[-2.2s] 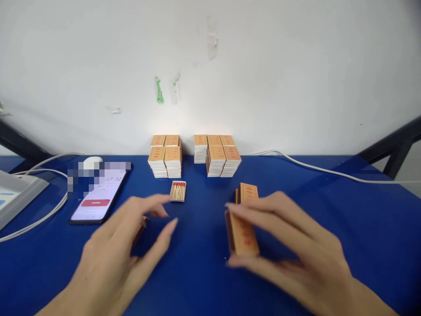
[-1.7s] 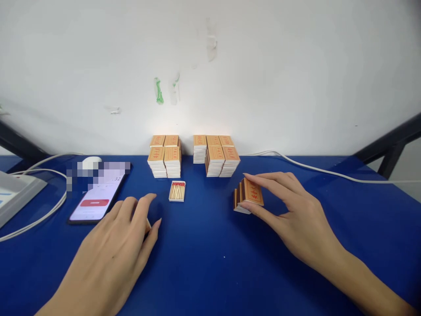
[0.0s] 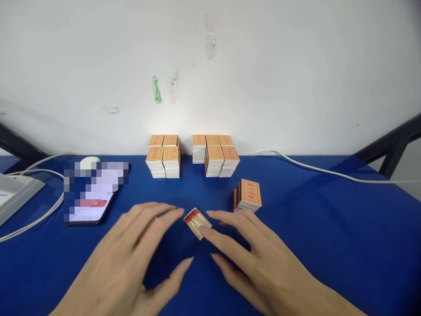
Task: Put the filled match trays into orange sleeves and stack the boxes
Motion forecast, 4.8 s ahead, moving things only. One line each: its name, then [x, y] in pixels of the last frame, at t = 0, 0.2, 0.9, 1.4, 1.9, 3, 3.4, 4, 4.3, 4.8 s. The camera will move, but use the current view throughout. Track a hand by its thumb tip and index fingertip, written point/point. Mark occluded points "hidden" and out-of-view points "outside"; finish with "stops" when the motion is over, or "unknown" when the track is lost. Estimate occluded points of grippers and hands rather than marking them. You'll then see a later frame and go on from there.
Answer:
orange matchbox sleeve: [149, 231] [149, 232] [161, 235] [174, 239] [176, 246] [174, 253] [175, 253] [176, 254] [178, 265] [189, 311]
tray of red-tipped matches: [197, 224] [198, 224] [202, 230] [202, 239] [204, 246] [204, 249] [207, 250] [207, 252] [206, 263] outside
left hand: [182, 254]/[183, 216] [172, 239]/[161, 215] [167, 240]/[168, 229] [184, 245]/[188, 233] [187, 256]/[192, 239] [187, 264]/[197, 239] [188, 266]/[196, 239] [189, 267]/[198, 244] [194, 283]/[202, 251] outside/[210, 246]
right hand: [223, 250]/[202, 230] [206, 268]/[190, 237] [212, 246]/[210, 238] [214, 246]/[211, 247] [214, 253]/[209, 250] [220, 258]/[205, 249] [225, 258]/[202, 257] [224, 263]/[199, 259] [218, 275]/[199, 270] unknown

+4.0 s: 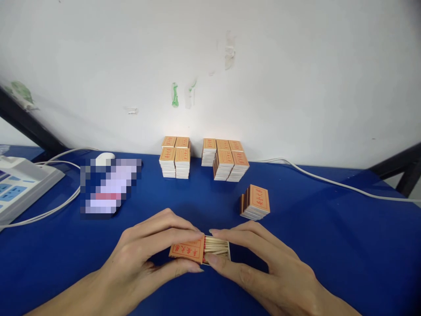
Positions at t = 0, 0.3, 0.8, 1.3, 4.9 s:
orange matchbox sleeve: [187, 248] [189, 258] [198, 303] [214, 309] [208, 167]
tray of red-tipped matches: [216, 250] [215, 260] outside hidden hidden
short stack of orange matchboxes: [252, 210] [252, 210] [252, 210] [252, 210] [208, 181]
left hand: [197, 263]/[208, 242] [201, 279]/[212, 248] outside/[218, 245] outside/[216, 238] [202, 175]/[210, 168]
right hand: [231, 264]/[208, 256] [225, 273]/[208, 267] unknown

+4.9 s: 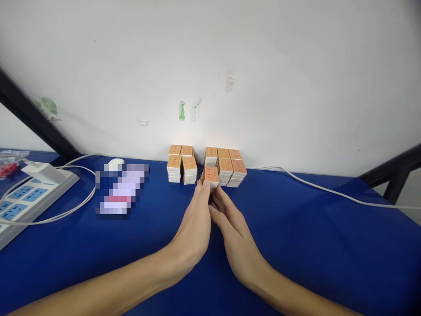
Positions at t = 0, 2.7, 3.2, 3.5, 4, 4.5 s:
orange matchbox sleeve: [211, 174] [213, 164] stops
short stack of orange matchboxes: [210, 186] [215, 177] [216, 177] [210, 178] stops
right hand: [208, 201]/[214, 177] [246, 154]/[228, 152] [244, 152]/[226, 152] [262, 162]/[249, 159] [211, 197]/[200, 198] [208, 187]/[200, 189]

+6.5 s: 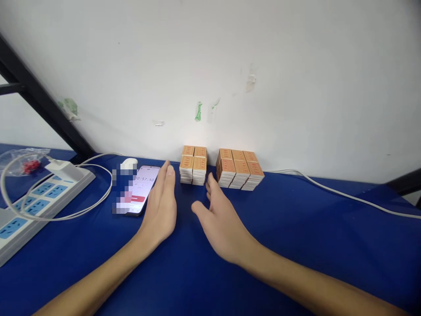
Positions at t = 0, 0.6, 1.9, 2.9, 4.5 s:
stack of five orange matchboxes: [199, 170] [199, 170] [200, 172] [202, 171] [206, 184]
left hand: [171, 167]/[170, 159] [189, 194]/[192, 200] [189, 200]/[193, 189] [196, 197]/[197, 185] [199, 188]/[208, 184]
right hand: [195, 202]/[206, 163] [204, 177]/[194, 161] [209, 207]/[210, 175] [202, 208]/[207, 177] [210, 219]/[210, 176]

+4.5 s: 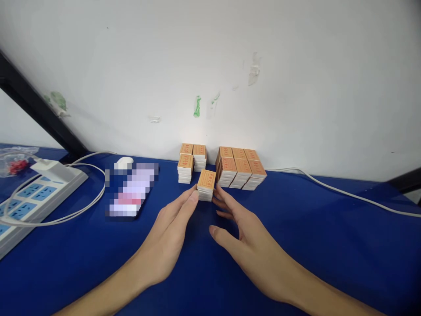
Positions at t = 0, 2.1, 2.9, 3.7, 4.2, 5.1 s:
stack of five orange matchboxes: [206, 185] [203, 189] [213, 195] [237, 204] [237, 206] [228, 197]
left hand: [198, 190]/[207, 185] [174, 141]/[186, 146] [211, 196]/[213, 186] [248, 226]/[220, 193] [228, 215]/[215, 194] [229, 224]/[208, 190]
right hand: [209, 223]/[210, 176] [197, 134]/[197, 148] [214, 198]/[206, 177] [247, 199]/[237, 202] [257, 206]/[248, 195] [253, 210]/[241, 195]

